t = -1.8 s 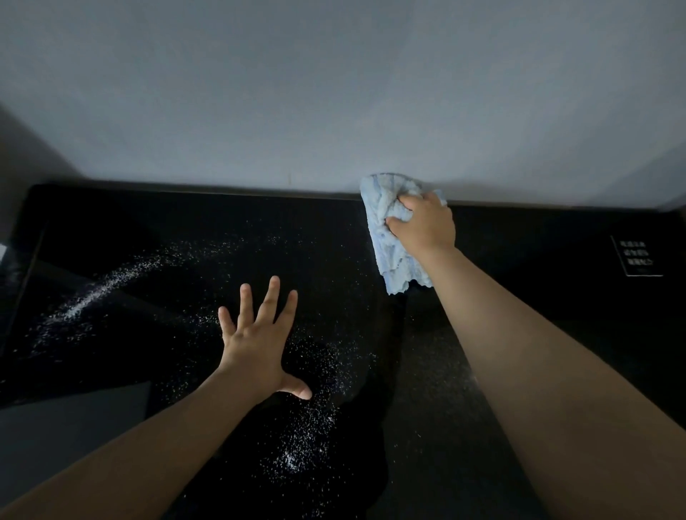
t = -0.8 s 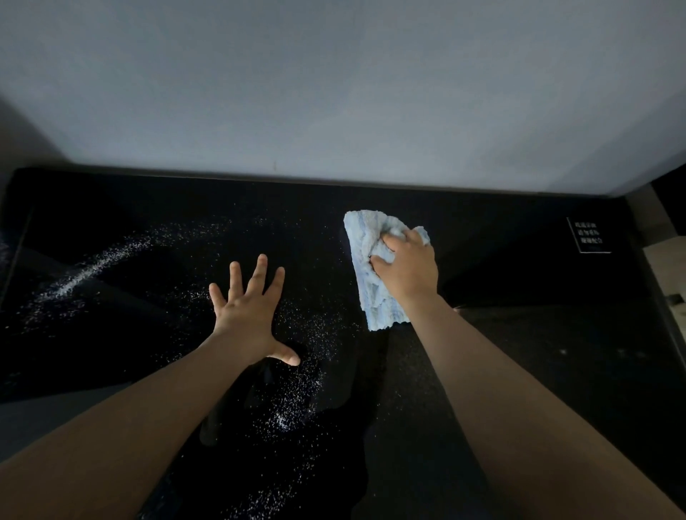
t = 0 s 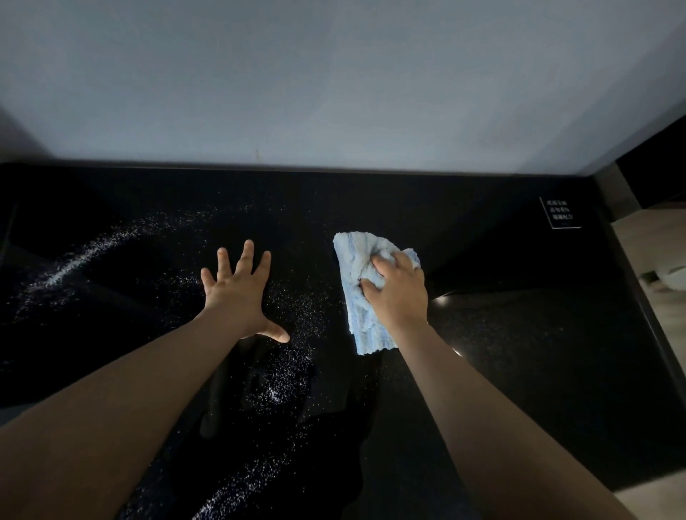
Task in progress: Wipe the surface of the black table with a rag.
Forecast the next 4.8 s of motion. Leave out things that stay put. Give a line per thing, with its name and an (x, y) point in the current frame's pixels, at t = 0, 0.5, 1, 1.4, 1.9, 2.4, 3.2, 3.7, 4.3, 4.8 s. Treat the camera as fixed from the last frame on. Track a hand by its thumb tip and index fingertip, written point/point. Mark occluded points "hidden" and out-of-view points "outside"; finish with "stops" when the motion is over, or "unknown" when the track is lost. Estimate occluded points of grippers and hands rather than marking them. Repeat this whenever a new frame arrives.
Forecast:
light blue rag: (372, 289) (378, 329) (386, 386) (387, 423) (391, 506) outside outside outside (307, 409) (344, 248)
left hand: (290, 340)/(266, 248) (289, 421)/(242, 325) (281, 442)/(239, 336) (279, 442)/(240, 336) (278, 448)/(241, 338) (280, 445)/(245, 346) outside/(220, 503) outside/(93, 436) (143, 440)/(129, 354) (230, 354)/(209, 262)
right hand: (363, 278)/(375, 254) (370, 319)/(381, 292) (374, 374)/(389, 342) (377, 411)/(393, 378) (384, 492)/(401, 450) outside/(405, 507) outside outside/(313, 464) (296, 381)/(325, 331) (333, 225)/(348, 197)

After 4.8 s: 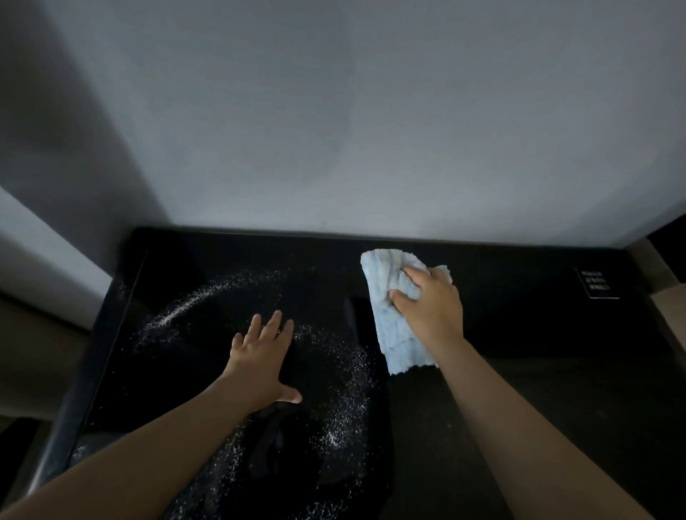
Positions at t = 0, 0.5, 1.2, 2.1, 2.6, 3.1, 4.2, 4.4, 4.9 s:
light blue rag: (402, 308) (397, 264) (394, 263) (398, 297) (402, 325) (407, 353) (414, 437) (416, 457) (416, 500)
left hand: (303, 395)/(289, 313) (308, 390)/(295, 307) (308, 389)/(295, 307) (308, 389)/(296, 307) (307, 390)/(296, 308) (307, 390)/(296, 307) (299, 467)/(294, 387) (291, 496)/(294, 402) (284, 500)/(295, 401)
right hand: (394, 288)/(405, 266) (382, 253)/(390, 235) (367, 250)/(377, 232) (372, 285)/(382, 265) (376, 312)/(386, 293) (381, 341)/(391, 317) (386, 418)/(398, 387) (388, 436)/(400, 404) (388, 474)/(402, 438)

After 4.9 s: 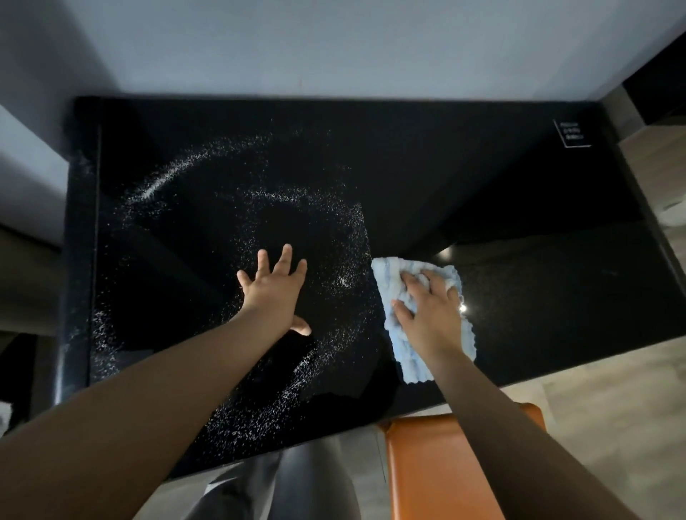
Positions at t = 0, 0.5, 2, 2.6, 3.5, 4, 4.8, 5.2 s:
light blue rag: (422, 316) (426, 337) (441, 410) (428, 352) (411, 203) (380, 129) (369, 123) (371, 128)
left hand: (307, 333)/(302, 256) (307, 333)/(303, 256) (309, 336)/(304, 257) (308, 333)/(302, 255) (303, 284)/(286, 228) (294, 257)/(267, 190) stops
right hand: (396, 301)/(406, 274) (401, 320)/(409, 291) (437, 405)/(447, 374) (382, 349)/(425, 306) (409, 180)/(412, 153) (372, 95)/(365, 76) (330, 97)/(348, 100) (339, 107)/(351, 96)

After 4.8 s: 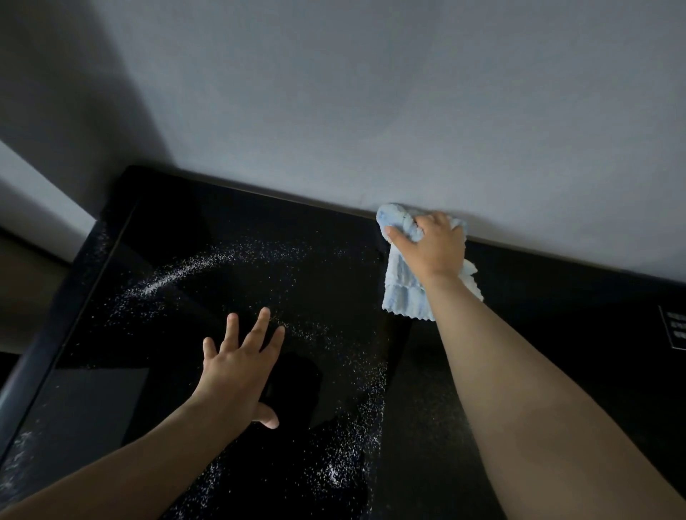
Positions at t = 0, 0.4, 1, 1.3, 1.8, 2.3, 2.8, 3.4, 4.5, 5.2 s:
light blue rag: (426, 263) (427, 267) (423, 317) (422, 340) (419, 398) (415, 456) outside outside outside outside
left hand: (281, 422)/(280, 321) (279, 421)/(281, 320) (277, 423)/(281, 320) (275, 423)/(281, 320) (277, 424)/(283, 319) (279, 446)/(279, 348) outside/(263, 434) outside/(265, 434) outside/(267, 439) outside/(247, 435)
right hand: (389, 227)/(410, 227) (396, 236)/(413, 225) (393, 283)/(408, 271) (391, 304)/(407, 291) (386, 367)/(403, 352) (379, 413)/(398, 396) (369, 489)/(391, 469) outside outside outside

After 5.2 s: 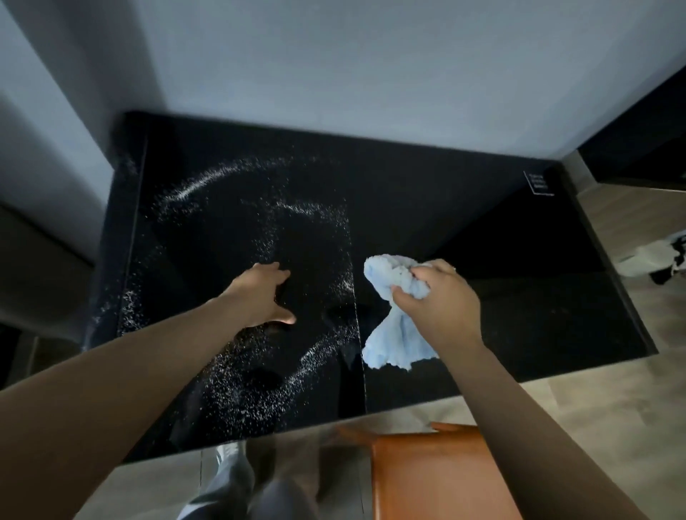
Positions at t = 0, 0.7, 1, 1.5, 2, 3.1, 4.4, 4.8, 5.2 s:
light blue rag: (405, 313) (378, 165) (363, 159) (355, 164) (357, 169) (368, 215) (377, 285) (378, 314) (380, 331)
left hand: (297, 321)/(287, 266) (285, 241)/(263, 185) (283, 244)/(254, 181) (282, 245)/(254, 183) (282, 245)/(254, 183) (281, 246)/(254, 183) (278, 317)/(255, 248) (270, 334)/(248, 259) (268, 335)/(250, 258)
right hand: (396, 288)/(403, 284) (365, 137)/(372, 138) (348, 127)/(356, 130) (335, 134)/(339, 127) (334, 143)/(338, 138) (342, 192)/(349, 187) (351, 262)/(353, 253) (352, 288)/(357, 279) (354, 304)/(359, 292)

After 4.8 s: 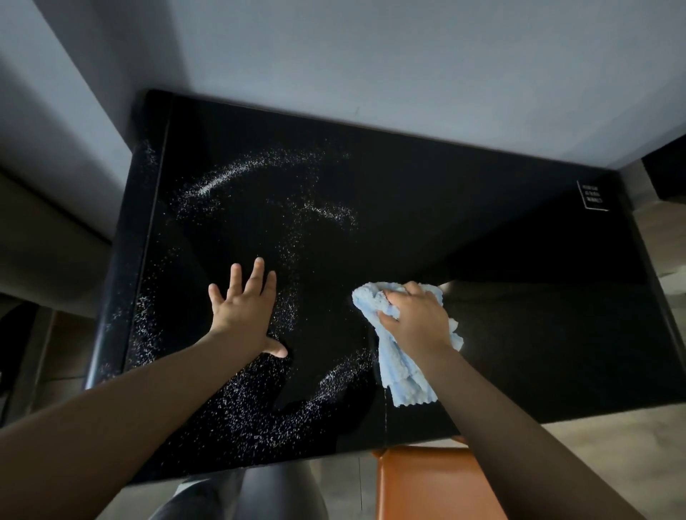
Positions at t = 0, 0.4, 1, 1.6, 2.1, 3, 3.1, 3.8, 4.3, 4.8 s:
light blue rag: (406, 340) (407, 360) (411, 418) (407, 455) (409, 498) (419, 396) (419, 365) (402, 204) (382, 170) (374, 165)
left hand: (288, 354)/(270, 268) (286, 355)/(272, 267) (286, 356)/(272, 268) (290, 397)/(275, 320) (282, 446)/(246, 342) (270, 394)/(249, 329) (267, 374)/(256, 310) (269, 244)/(249, 192) (283, 237)/(259, 175) (288, 246)/(260, 181)
right hand: (381, 310)/(386, 298) (382, 328)/(387, 312) (386, 392)/(389, 369) (383, 433)/(388, 406) (384, 477)/(385, 460) (416, 354)/(419, 336) (420, 322)/(427, 305) (393, 166)/(398, 157) (364, 128)/(371, 128) (356, 121)/(363, 118)

